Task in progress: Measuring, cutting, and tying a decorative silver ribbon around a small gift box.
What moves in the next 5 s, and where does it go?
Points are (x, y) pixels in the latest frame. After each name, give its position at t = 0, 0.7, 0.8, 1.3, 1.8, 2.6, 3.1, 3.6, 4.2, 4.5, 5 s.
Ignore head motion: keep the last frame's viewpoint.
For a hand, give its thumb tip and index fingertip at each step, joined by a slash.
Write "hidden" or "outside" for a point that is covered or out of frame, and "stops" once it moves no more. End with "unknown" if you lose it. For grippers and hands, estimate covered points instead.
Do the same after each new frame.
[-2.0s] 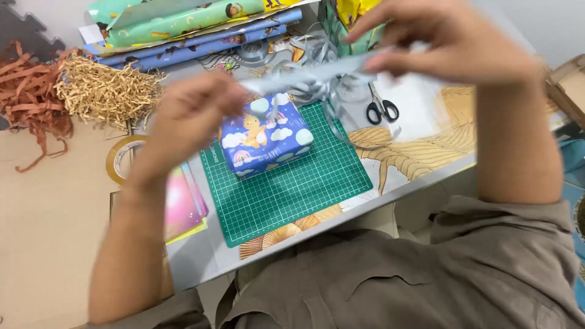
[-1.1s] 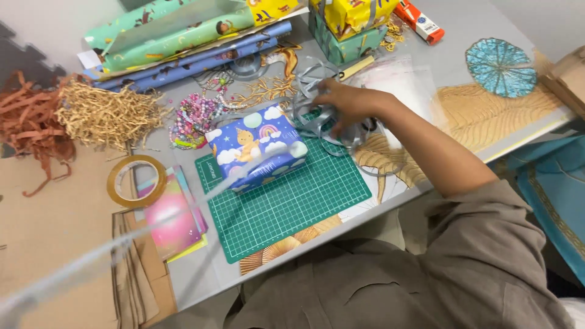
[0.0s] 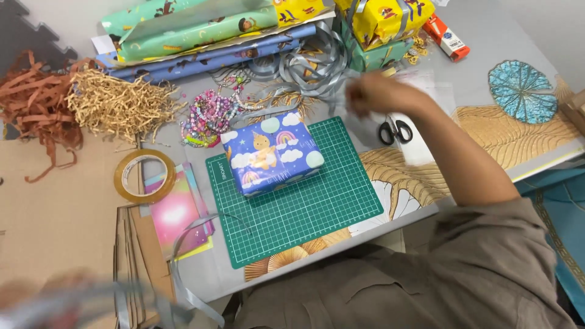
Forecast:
small blue patterned gift box: (271, 153) (271, 153) (271, 153) (271, 153) (271, 153) (258, 130) (268, 158) (276, 157) stops
length of silver ribbon: (172, 274) (310, 128) (328, 131) (342, 160) (366, 158) (394, 144) (368, 147) (330, 158) (221, 169) (219, 168) (299, 116)
left hand: (35, 275)/(64, 261) (217, 160)/(208, 182) (199, 176)/(194, 196) (178, 234)/(183, 244) (210, 231)/(219, 232) (273, 213)/(259, 182) (215, 218)/(205, 196) (168, 202)/(170, 200) (175, 170)/(169, 152) (138, 144)/(133, 135) (150, 59)/(115, 32)
right hand: (357, 103)/(355, 111) (408, 95)/(411, 116) (451, 89)/(446, 105) (469, 89)/(469, 84) (503, 87)/(498, 59) (295, 181)/(292, 115) (304, 211)/(298, 160) (340, 154)/(339, 151) (330, 86)/(323, 87) (328, 92)/(320, 88) (294, 122)/(276, 104)

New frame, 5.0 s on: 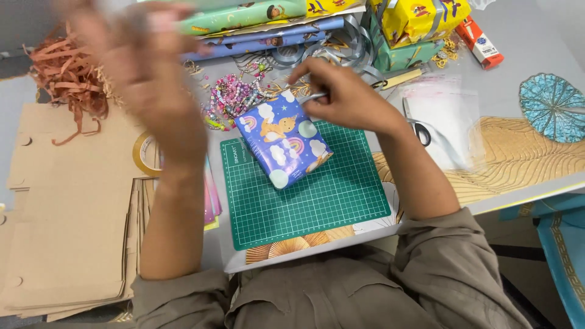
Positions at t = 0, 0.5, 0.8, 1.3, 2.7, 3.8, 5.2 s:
small blue patterned gift box: (283, 138) (283, 138) (283, 138) (283, 138) (283, 138) (309, 139) (277, 142)
length of silver ribbon: (313, 97) (303, 102) (302, 80) (283, 24) (303, 93) (307, 193) (257, 205)
left hand: (170, 21)/outside (289, 101)/(291, 101) (280, 101)/(278, 111) (222, 60)/(231, 69) (302, 68)/(310, 73) (290, 206)/(298, 198) (164, 164)/(184, 164)
right hand: (308, 106)/(292, 85) (315, 62)/(319, 92) (311, 66)/(311, 78) (368, 72)/(357, 31) (346, 99)/(346, 103) (317, 143)/(330, 105) (324, 182)/(320, 150)

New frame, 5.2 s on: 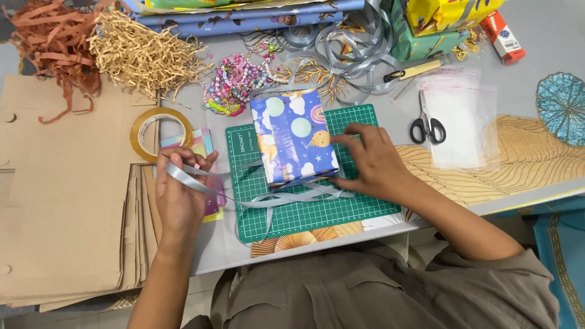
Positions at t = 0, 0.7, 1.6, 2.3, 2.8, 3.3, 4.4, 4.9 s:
small blue patterned gift box: (294, 137) (321, 150) stops
length of silver ribbon: (265, 200) (260, 190) (232, 143) (287, 111) (297, 82) (303, 62) (293, 39) (299, 52)
left hand: (166, 154)/(187, 154) (158, 144)/(178, 136) (124, 83)/(140, 85) outside/(278, 7) unknown
right hand: (333, 177)/(332, 144) (352, 127)/(350, 117) (471, 15)/(464, 21) (320, 36)/(308, 53) unknown

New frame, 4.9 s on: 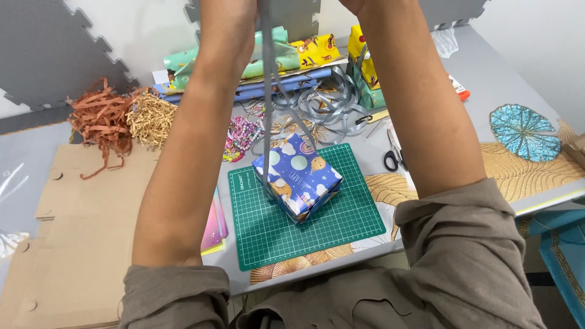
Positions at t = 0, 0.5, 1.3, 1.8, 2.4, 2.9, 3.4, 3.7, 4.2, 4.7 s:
length of silver ribbon: (268, 105) (272, 104) (293, 177) (291, 183) (294, 175) (301, 172) (306, 165) (300, 174) (304, 167) (306, 174)
right hand: outside/(296, 12) (273, 57)/(278, 60) (340, 144)/(322, 143) (308, 174)/(312, 165) (324, 156)/(327, 155) (307, 144)/(309, 138) (308, 172)/(323, 171) (306, 186)/(313, 182) (315, 173)/(314, 168) (353, 198)/(348, 188)

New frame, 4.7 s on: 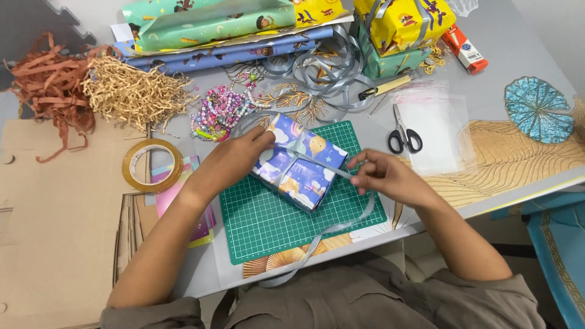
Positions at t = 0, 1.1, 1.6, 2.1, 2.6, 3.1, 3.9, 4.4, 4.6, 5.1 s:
small blue patterned gift box: (300, 162) (295, 173) (296, 173) (287, 147) (287, 155) (280, 167) (278, 166) (278, 166) stops
length of silver ribbon: (300, 154) (292, 166) (297, 168) (283, 148) (281, 153) (281, 170) (276, 155) (280, 159) stops
left hand: (261, 148)/(276, 142) (254, 144)/(252, 150) (253, 158)/(254, 166) (241, 140)/(243, 145) (238, 170)/(230, 164) (245, 200)/(248, 207) (263, 142)/(270, 138) (269, 146)/(266, 143) (271, 141)/(269, 140) (259, 150)/(264, 143)
right hand: (351, 182)/(346, 169) (347, 207)/(350, 204) (341, 195)/(341, 192) (323, 153)/(318, 135) (324, 129)/(315, 119) (322, 154)/(315, 155) (280, 167)/(288, 150) (285, 166)/(290, 151) stops

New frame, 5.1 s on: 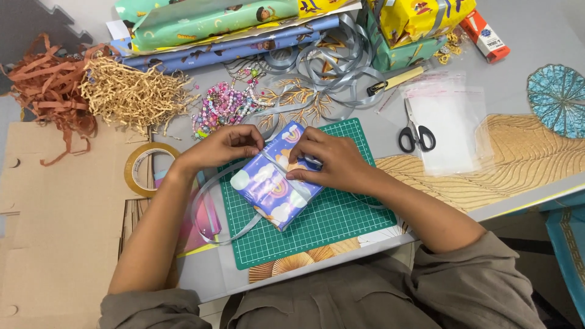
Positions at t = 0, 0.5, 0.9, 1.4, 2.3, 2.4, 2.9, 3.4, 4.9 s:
small blue patterned gift box: (279, 175) (282, 185) (283, 188) (282, 187) (281, 186) (281, 186) (278, 176) (278, 175) (293, 180)
length of silver ribbon: (279, 167) (281, 179) (283, 182) (281, 182) (279, 181) (279, 181) (278, 168) (278, 168) (287, 176)
left hand: (260, 153)/(266, 146) (263, 163)/(264, 163) (261, 163)/(261, 165) (262, 163)/(265, 158) (246, 173)/(253, 154) (254, 176)/(261, 156) (258, 152)/(264, 146) (244, 155)/(254, 135) (239, 164)/(270, 168)
right hand: (287, 176)/(292, 160) (289, 182)/(292, 167) (289, 189)/(291, 176) (289, 188)/(291, 175) (289, 188)/(292, 174) (289, 188)/(291, 175) (287, 176)/(290, 165) (288, 176)/(290, 165) (310, 165)/(302, 151)

